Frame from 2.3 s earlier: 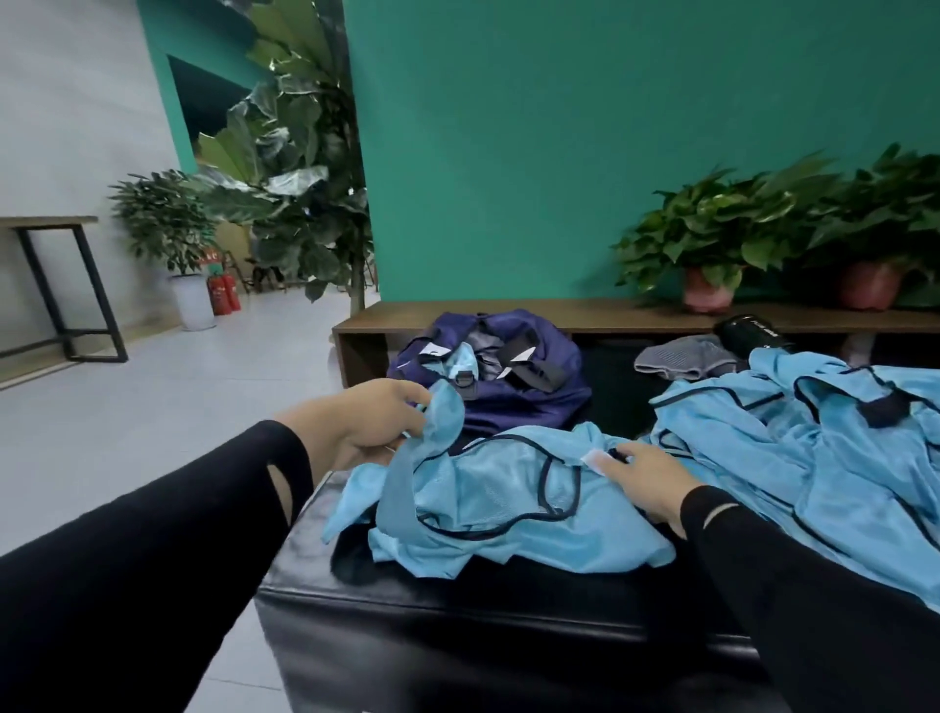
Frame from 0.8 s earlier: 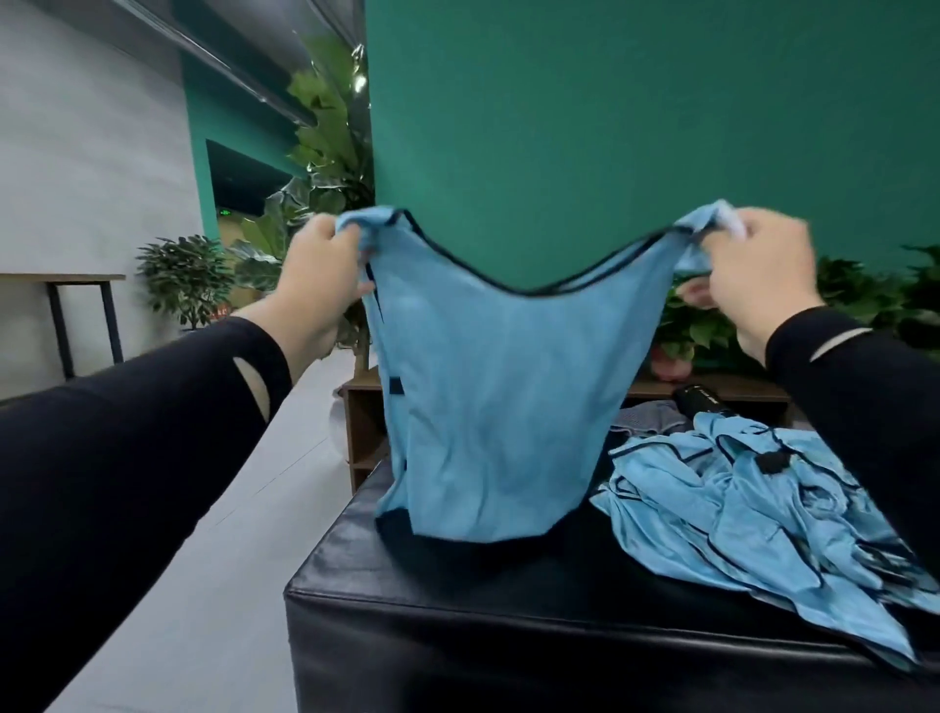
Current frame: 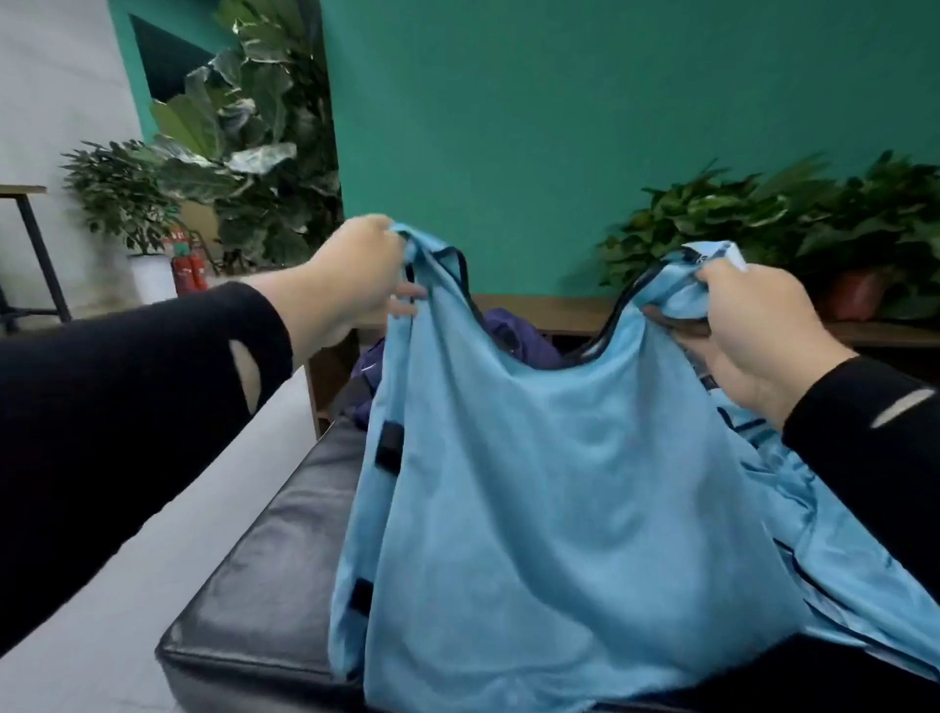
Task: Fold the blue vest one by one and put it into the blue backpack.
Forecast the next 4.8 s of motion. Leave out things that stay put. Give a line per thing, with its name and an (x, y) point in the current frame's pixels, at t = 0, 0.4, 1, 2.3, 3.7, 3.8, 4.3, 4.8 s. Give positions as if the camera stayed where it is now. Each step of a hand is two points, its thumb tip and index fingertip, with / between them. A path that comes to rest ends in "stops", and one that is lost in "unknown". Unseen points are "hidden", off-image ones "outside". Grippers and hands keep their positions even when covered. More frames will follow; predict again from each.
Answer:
light blue vest with black trim: (558, 507) (513, 471) (499, 474) (486, 427) (479, 482) (479, 483) (483, 465) (475, 519)
left hand: (402, 242)/(407, 243) (442, 347)/(438, 338) (416, 536)/(411, 539) (433, 459)/(414, 454) (359, 488)/(351, 498) (380, 537)/(369, 543) (353, 522)/(349, 540) (349, 534)/(342, 566)
right hand: (695, 263)/(676, 274) (528, 359)/(531, 360) (569, 538)/(578, 542) (547, 482)/(542, 495) (588, 510)/(593, 512) (565, 564)/(568, 557) (578, 571)/(587, 570) (581, 582)/(586, 590)

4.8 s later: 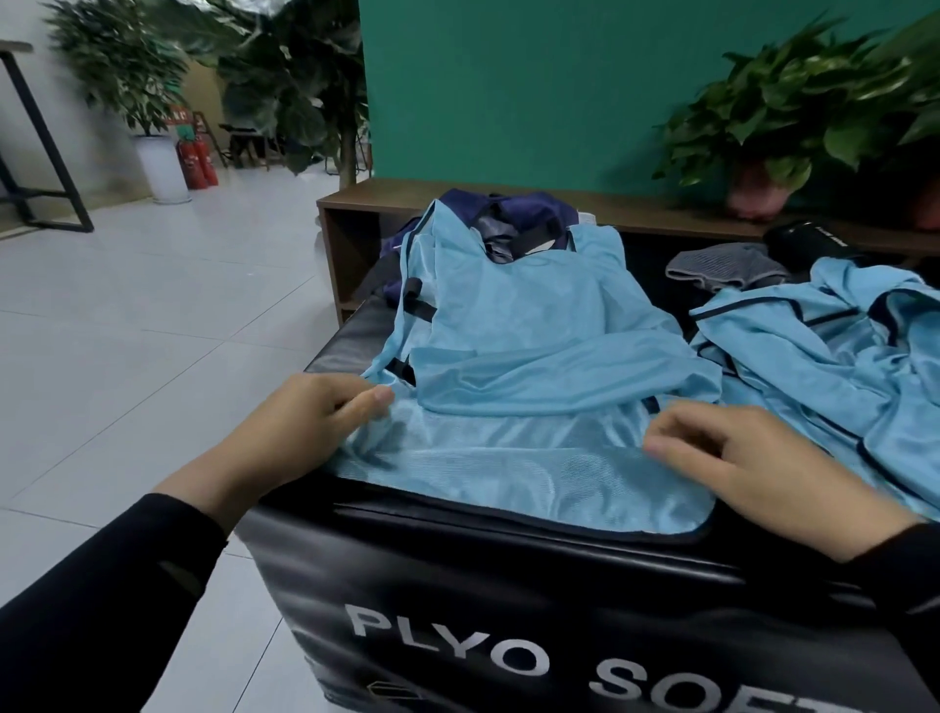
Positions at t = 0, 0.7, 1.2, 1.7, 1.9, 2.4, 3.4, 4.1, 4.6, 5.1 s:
light blue vest with black trim: (532, 382) (546, 359) (533, 362) (552, 353) (538, 351) (550, 359) (560, 356) (591, 368) (554, 211) outside
left hand: (397, 389)/(387, 423) (474, 340)/(475, 340) (410, 289)/(401, 278) (444, 353)/(461, 351) (404, 315)/(420, 303) (361, 388)/(387, 372) (330, 409)/(325, 416) (306, 174)/(273, 198) (363, 22)/(400, 40) outside
right hand: (646, 445)/(646, 455) (636, 387)/(636, 386) (666, 365)/(658, 364) (669, 336)/(664, 323) (717, 345)/(701, 331) (748, 432)/(725, 429) (776, 458)/(805, 475) (897, 201)/outside (816, 3)/outside outside

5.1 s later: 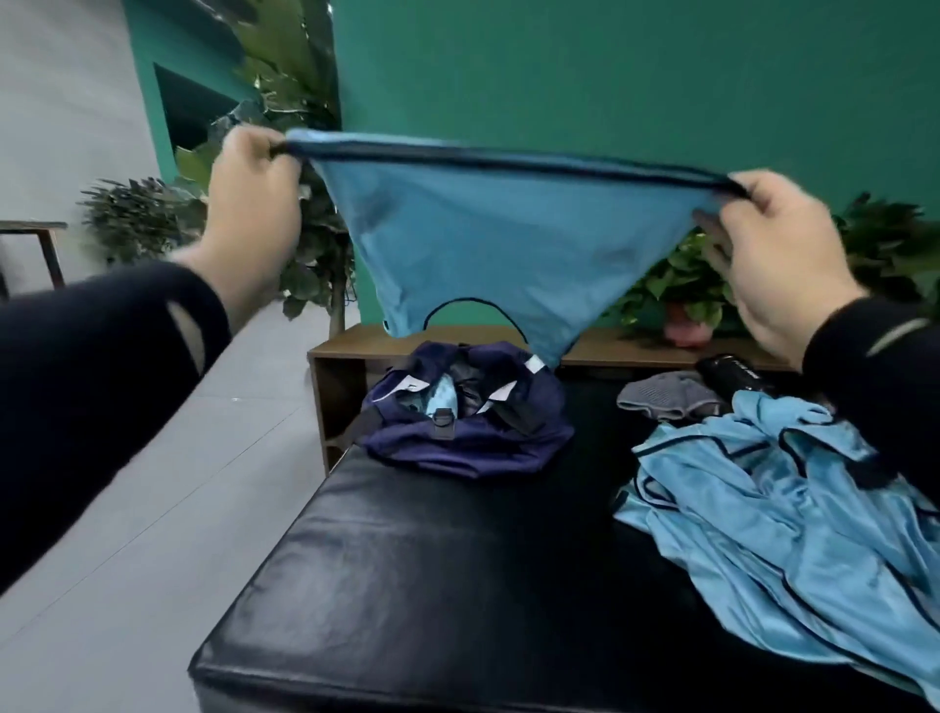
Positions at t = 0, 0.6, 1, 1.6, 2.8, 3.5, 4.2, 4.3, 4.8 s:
light blue vest with black trim: (499, 235) (484, 524) (482, 523) (484, 556) (484, 515) (514, 469) (507, 547) stops
left hand: (281, 151)/(289, 143) (272, 643)/(307, 611) (270, 579)/(297, 599) (332, 438)/(333, 460) (355, 608)/(372, 553) (319, 389)/(338, 396) (390, 408)/(384, 410) (399, 440)/(397, 452) (382, 626)/(381, 585)
right hand: (721, 208)/(699, 190) (664, 670)/(641, 650) (718, 613)/(691, 620) (626, 451)/(651, 464) (626, 590)/(601, 549) (697, 370)/(696, 385) (584, 430)/(608, 417) (583, 443)/(595, 459) (641, 643)/(625, 596)

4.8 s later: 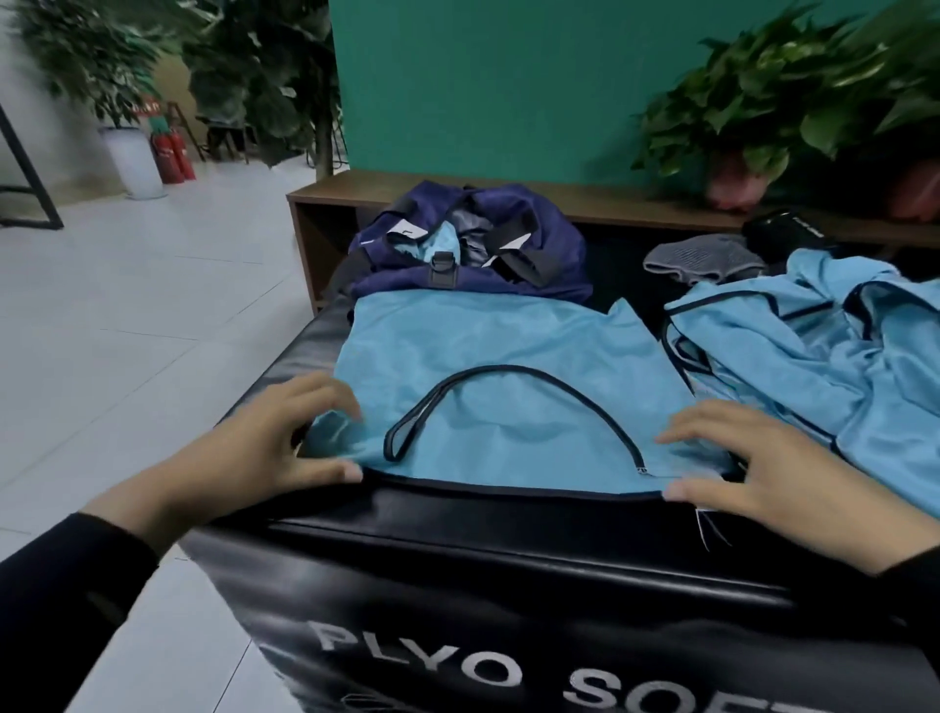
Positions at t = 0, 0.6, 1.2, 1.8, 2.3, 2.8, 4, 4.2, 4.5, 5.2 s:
light blue vest with black trim: (507, 397) (497, 381) (488, 402) (499, 397) (492, 400) (498, 386) (575, 421) (574, 416) (576, 405) (578, 398)
left hand: (365, 470)/(365, 431) (323, 431)/(358, 385) (317, 349)/(337, 340) (495, 397)/(500, 373) (434, 384)/(435, 352) (403, 357)/(401, 357) (458, 478)/(506, 457) (461, 491)/(498, 470) (496, 440)/(475, 478) (517, 471)/(532, 423)
right hand: (664, 500)/(649, 453) (665, 440)/(650, 421) (623, 342)/(633, 336) (508, 391)/(508, 361) (541, 378)/(556, 347) (531, 393)/(545, 417) (625, 602)/(589, 495) (600, 559)/(596, 527) (613, 471)/(621, 490) (629, 474)/(596, 462)

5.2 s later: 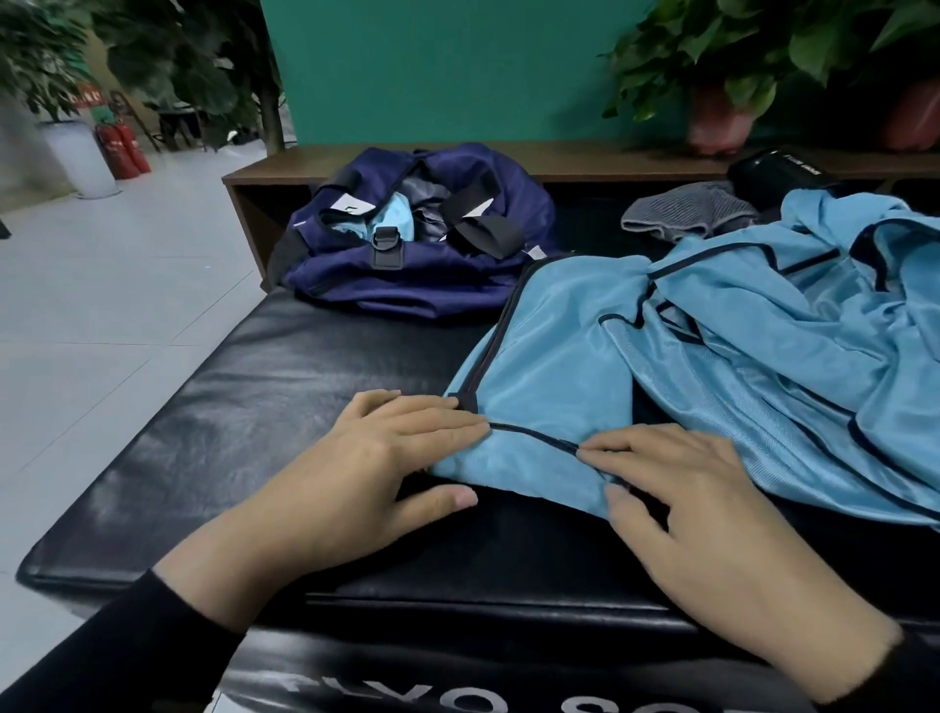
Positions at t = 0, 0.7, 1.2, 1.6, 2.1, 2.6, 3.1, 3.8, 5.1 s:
light blue vest with black trim: (546, 390) (537, 398) (535, 417) (527, 413) (532, 408) (509, 416) (506, 414) (513, 440) (506, 457)
left hand: (471, 492)/(491, 427) (444, 468)/(456, 469) (449, 440)/(451, 412) (442, 506)/(462, 435) (458, 476)/(465, 441) (397, 406)/(393, 379) (493, 507)/(503, 423) (446, 485)/(458, 420) (446, 526)/(466, 424)
right hand: (606, 487)/(569, 469) (580, 490)/(569, 496) (611, 483)/(608, 440) (607, 554)/(569, 470) (599, 525)/(573, 469) (621, 426)/(618, 389) (550, 518)/(521, 425) (588, 497)/(563, 437) (558, 541)/(527, 436)

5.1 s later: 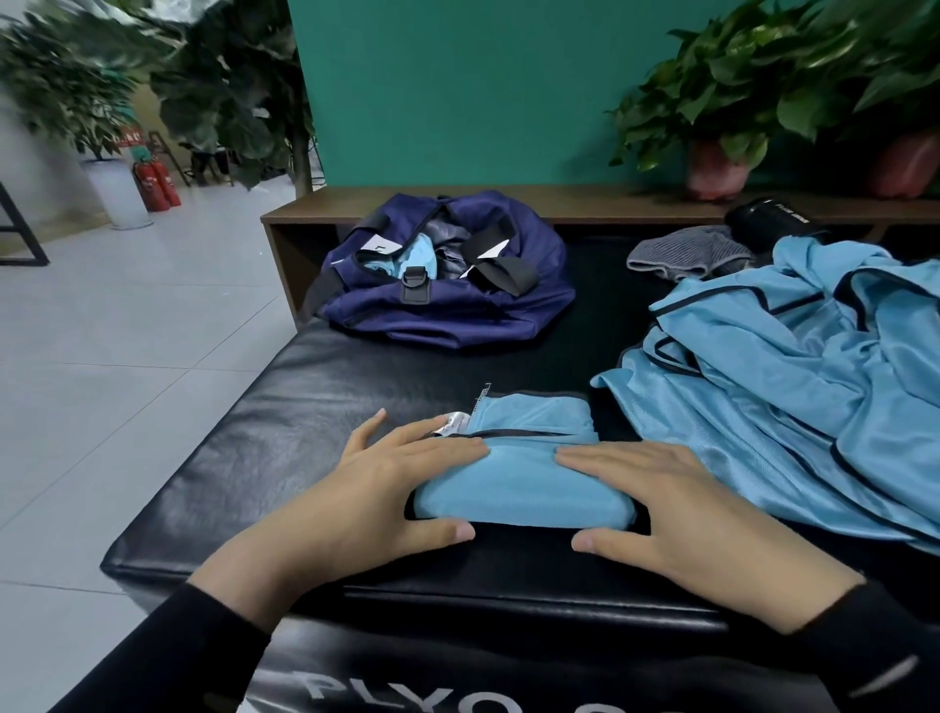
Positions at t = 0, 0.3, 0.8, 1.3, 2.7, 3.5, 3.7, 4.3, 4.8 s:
light blue vest with black trim: (526, 470) (522, 485) (505, 441) (506, 446) (466, 270) (443, 251) stops
dark blue backpack: (442, 271) (442, 271) (442, 271) (442, 271) (442, 271) (442, 271) (443, 288) stops
left hand: (475, 529)/(490, 442) (460, 501)/(466, 458) (488, 414)/(495, 377) (469, 458)/(489, 418) (343, 254)/(352, 257) (432, 247)/(420, 264) (472, 269)/(471, 244) (442, 257)/(444, 249) (464, 270)/(463, 259)
right hand: (572, 544)/(544, 453) (578, 532)/(565, 471) (531, 480)/(516, 419) (522, 479)/(511, 416) (461, 263)/(456, 266) (473, 243)/(484, 252) (467, 273)/(486, 260) (528, 215)/(536, 228) (478, 224)/(475, 224)

